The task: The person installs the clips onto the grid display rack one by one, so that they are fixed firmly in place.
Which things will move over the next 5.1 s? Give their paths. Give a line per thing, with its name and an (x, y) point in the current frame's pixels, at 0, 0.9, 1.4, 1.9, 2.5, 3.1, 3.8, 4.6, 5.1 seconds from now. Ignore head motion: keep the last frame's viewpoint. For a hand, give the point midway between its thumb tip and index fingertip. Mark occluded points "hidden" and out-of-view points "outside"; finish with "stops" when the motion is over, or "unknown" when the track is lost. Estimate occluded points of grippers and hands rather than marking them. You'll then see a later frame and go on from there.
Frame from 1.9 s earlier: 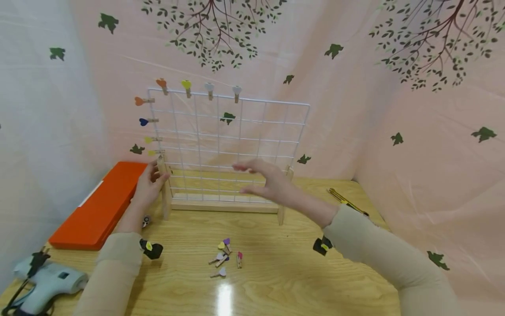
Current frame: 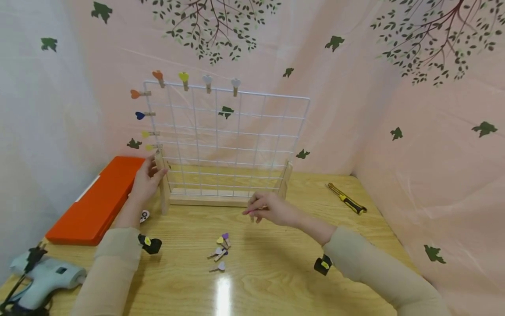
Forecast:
pink heart clip: (248, 212) (262, 90) (256, 91) stops
purple heart clip: (226, 239) (226, 239) (226, 239) (226, 239) (226, 239) (226, 239) (228, 232) (250, 186) (286, 96)
right hand: (248, 215) (262, 82) (254, 83) (258, 94) (227, 210) (224, 237) (227, 233) (249, 184) (287, 90)

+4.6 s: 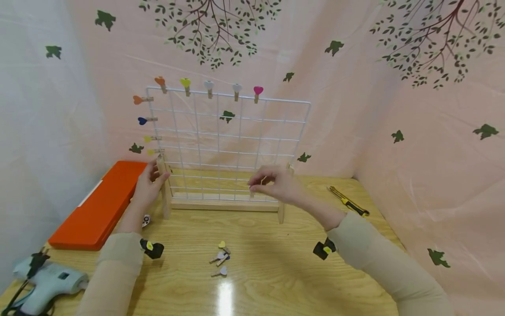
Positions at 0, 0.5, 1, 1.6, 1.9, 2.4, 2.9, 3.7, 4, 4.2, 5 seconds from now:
purple heart clip: (252, 190) (286, 100) (283, 96) stops
yellow heart clip: (223, 246) (223, 246) (223, 246) (223, 246) (223, 246) (223, 246) (222, 245) (229, 241) (234, 236) (241, 228) (291, 143)
right hand: (251, 187) (287, 94) (283, 88) (279, 92) (254, 146) (226, 226) (223, 244) (229, 244) (233, 236) (238, 225) (290, 139)

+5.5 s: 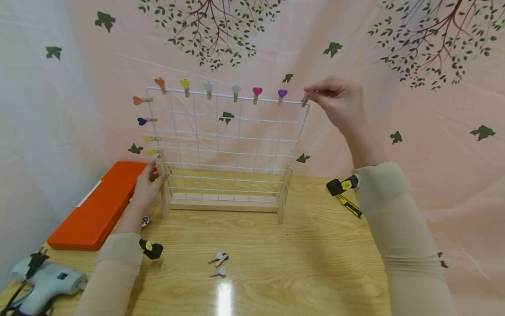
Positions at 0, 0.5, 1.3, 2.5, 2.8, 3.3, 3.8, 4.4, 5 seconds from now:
white heart clip: (216, 258) (216, 258) (216, 258) (216, 258) (216, 256) (218, 253) (245, 212) (295, 149) (312, 120)
right hand: (307, 92) (300, 93) (276, 132) (218, 254) (217, 256) (220, 249) (245, 210) (300, 150) (316, 121)

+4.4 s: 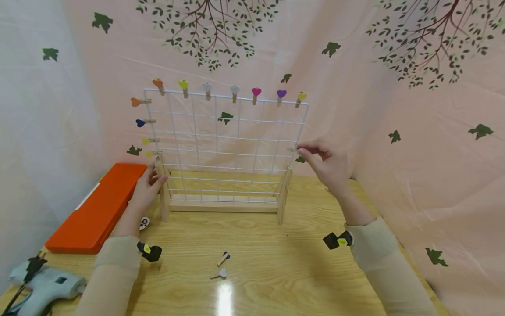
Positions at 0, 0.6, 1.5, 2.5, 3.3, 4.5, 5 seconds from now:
white heart clip: (294, 149) (311, 120) stops
navy blue heart clip: (225, 258) (225, 258) (225, 258) (225, 258) (224, 256) (263, 202) (290, 166)
right hand: (300, 150) (315, 121) (301, 141) (231, 252) (226, 256) (260, 202) (295, 166)

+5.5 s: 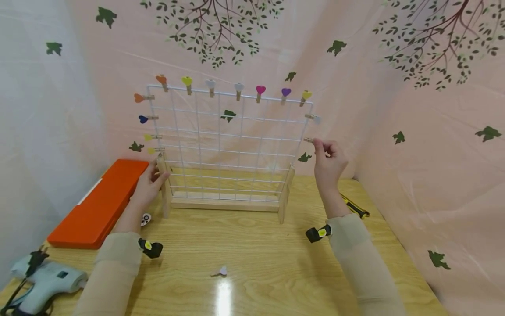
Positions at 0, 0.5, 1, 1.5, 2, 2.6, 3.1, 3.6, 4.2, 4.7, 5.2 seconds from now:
white heart clip: (221, 272) (221, 272) (221, 272) (221, 272) (221, 272) (220, 271) (220, 273) (231, 248) (272, 197) (304, 165) (304, 153)
right hand: (317, 143) (312, 138) (314, 135) (286, 174) (237, 233) (220, 273) (220, 273) (232, 247) (277, 197) (307, 168) (307, 155)

